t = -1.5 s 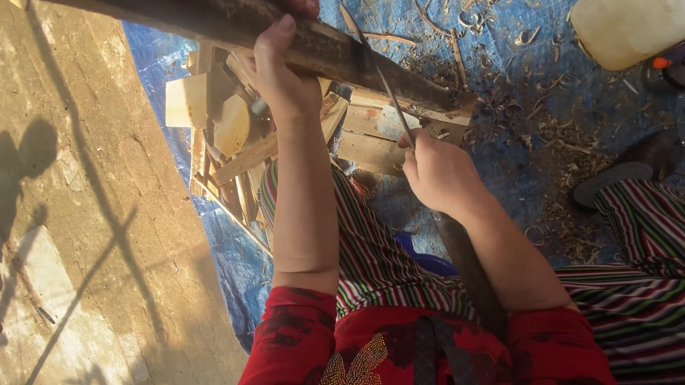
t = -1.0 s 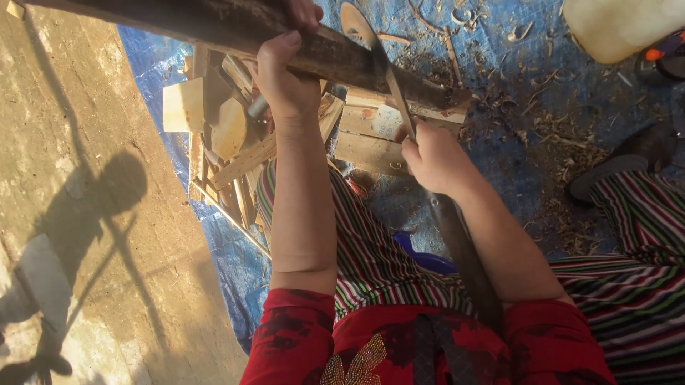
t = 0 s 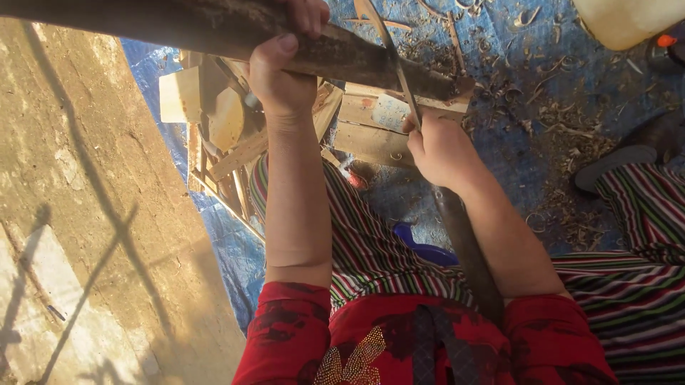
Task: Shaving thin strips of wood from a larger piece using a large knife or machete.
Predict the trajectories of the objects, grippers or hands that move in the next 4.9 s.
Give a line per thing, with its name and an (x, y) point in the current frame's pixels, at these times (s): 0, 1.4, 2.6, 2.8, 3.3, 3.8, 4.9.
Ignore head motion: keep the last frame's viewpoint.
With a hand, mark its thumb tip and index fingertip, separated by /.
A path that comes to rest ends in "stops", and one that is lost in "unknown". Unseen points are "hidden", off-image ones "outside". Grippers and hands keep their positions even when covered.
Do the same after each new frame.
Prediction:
long dark wooden plank: (268, 32) (249, 34) (241, 40) (252, 43) (361, 7) (484, 31) (479, 55)
long-handled machete: (441, 187) (434, 189) (428, 192) (443, 186) (488, 180) (487, 188) (487, 188)
left hand: (290, 48)/(292, 22) (269, 37)/outside (274, 26)/(262, 9) (292, 36)/(276, 4) (389, 36)/(361, 4) (477, 64)/outside (350, 36)/(387, 22)
right hand: (416, 136)/(409, 131) (410, 146)/(414, 134) (405, 147)/(402, 141) (419, 132)/(430, 141) (474, 140)/(485, 141) (440, 128)/(450, 91) (514, 74)/(485, 73)

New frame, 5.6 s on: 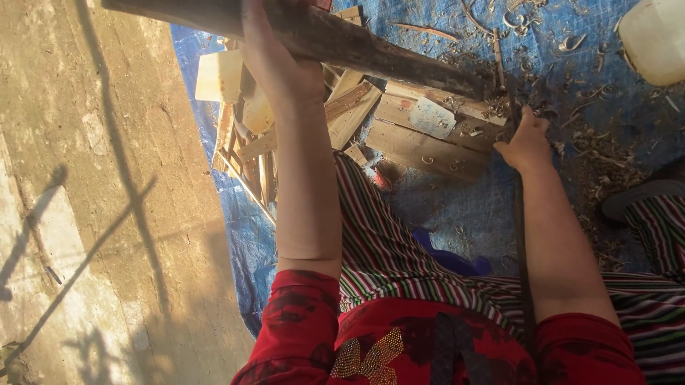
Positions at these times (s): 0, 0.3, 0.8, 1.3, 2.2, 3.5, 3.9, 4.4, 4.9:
long dark wooden plank: (310, 36) (335, 34) (329, 35) (320, 37) (314, 40) (303, 25) stops
long-handled machete: (519, 187) (505, 185) (472, 187) (473, 186) (461, 190) (439, 194) (458, 192) (468, 190) (474, 192)
left hand: outside outside outside outside/(290, 5) (246, 2)/outside outside outside outside outside
right hand: (499, 146)/(530, 107) (489, 141)/(480, 134) (451, 138)/(436, 133) (455, 136)/(451, 135) (434, 133)/(433, 141) (418, 153)/(421, 145) (438, 141)/(441, 141) (448, 130)/(453, 137) (459, 129)/(463, 138)

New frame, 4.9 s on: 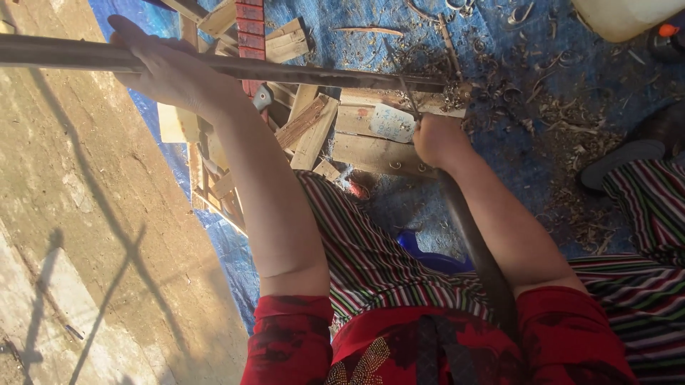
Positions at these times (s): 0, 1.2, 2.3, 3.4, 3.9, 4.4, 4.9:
long dark wooden plank: (230, 67) (253, 57) (218, 72) (214, 62) (205, 68) (215, 74) (215, 71)
long-handled machete: (447, 187) (467, 177) (427, 190) (452, 175) (457, 179) (442, 187) (448, 181)
left hand: (116, 28)/(121, 23) (175, 53)/(181, 33) (193, 63)/(195, 45) (181, 52)/(176, 34) (168, 59)/outside (170, 71)/(124, 9) (181, 67)/(133, 7)
right hand: (421, 127)/(427, 135) (443, 129)/(445, 129) (391, 147)/(386, 150) (424, 125)/(422, 134) (431, 127)/(432, 138) (407, 128)/(410, 140) (417, 125)/(422, 134)

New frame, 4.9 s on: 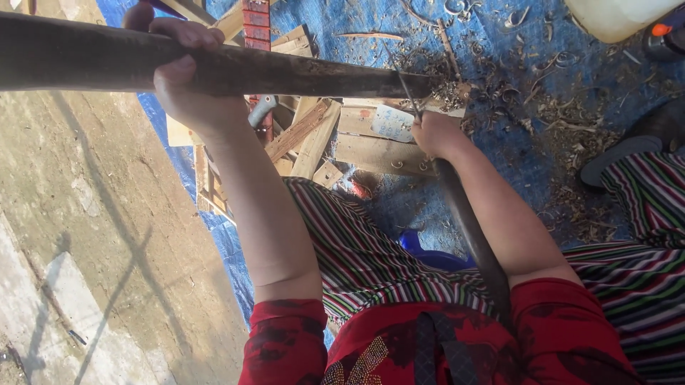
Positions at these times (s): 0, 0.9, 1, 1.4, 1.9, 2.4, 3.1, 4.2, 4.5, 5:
long dark wooden plank: (219, 71) (228, 68) (228, 70) (224, 71) (235, 74) (235, 74) (236, 76) (228, 74) (231, 68) (230, 47)
long-handled machete: (448, 182) (464, 183) stops
left hand: (187, 66)/(140, 8) (186, 38)/(152, 15) (184, 38)/(152, 18) (186, 41)/(151, 21) (190, 42)/(157, 22) (190, 46)/(154, 26) (190, 47)/(154, 28) (190, 45)/(154, 27) (196, 37)/(161, 19) (277, 44)/outside
right hand: (418, 126)/(423, 135) (434, 140)/(438, 152) (435, 140)/(438, 153) (435, 140)/(435, 145) (437, 142)/(437, 149) (438, 139)/(439, 142) (438, 138)/(440, 138) (438, 137)/(440, 139) stops

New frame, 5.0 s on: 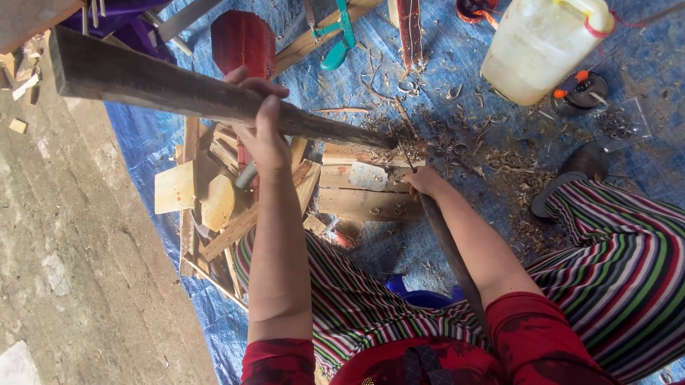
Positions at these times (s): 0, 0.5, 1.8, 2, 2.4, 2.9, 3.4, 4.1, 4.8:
long dark wooden plank: (236, 104) (221, 110) (206, 124) (213, 127) (214, 124) (216, 127) (233, 126) (221, 127) (224, 127)
long-handled machete: (438, 220) (436, 215) (409, 222) (399, 231) (412, 222) (422, 218) (428, 217) (405, 225) (411, 226)
left hand: (273, 101)/(243, 68) (232, 92)/(225, 84) (209, 106)/(207, 104) (204, 108)/(204, 107) (206, 107)/(208, 107) (201, 108)/(207, 111) (201, 108)/(207, 106) (196, 108)/(200, 109) (215, 108)/(219, 113)
right hand: (405, 180)/(407, 186) (407, 177)/(409, 186) (373, 184)/(372, 186) (362, 194)/(356, 195) (376, 186)/(378, 184) (390, 176)/(395, 187) (398, 172)/(405, 181) (367, 191)/(365, 193) (380, 192)/(377, 191)

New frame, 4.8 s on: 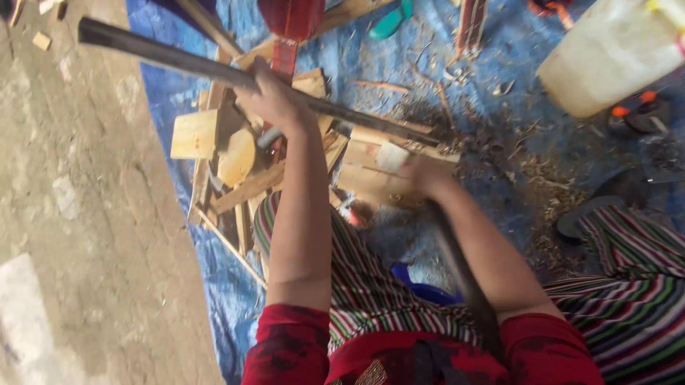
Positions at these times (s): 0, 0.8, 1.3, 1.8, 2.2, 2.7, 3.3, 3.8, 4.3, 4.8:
long dark wooden plank: (262, 86) (291, 89) (290, 85) (293, 81) (285, 83) (290, 81) (304, 84) (314, 83) (302, 84) (301, 85)
long-handled machete: (437, 216) (431, 211) (452, 205) (425, 208) (435, 209) (448, 207) (443, 208) (448, 205) (420, 211) (437, 207)
left hand: (255, 63)/(258, 69) (273, 67)/(269, 57) (276, 66)/(293, 68) (299, 75)/(293, 65) (306, 78)/(297, 58) (309, 80)/(298, 51) (310, 80)/(314, 72) (296, 68)/(301, 60) (282, 66)/(293, 61) (280, 68)/(295, 66)
right hand: (409, 177)/(407, 175) (400, 170)/(399, 176) (428, 157)/(432, 178) (394, 165)/(388, 168) (408, 167)/(399, 174) (425, 163)/(426, 176) (418, 163)/(409, 172) (427, 163)/(421, 171) (395, 172)/(384, 178) (408, 156)/(416, 171)

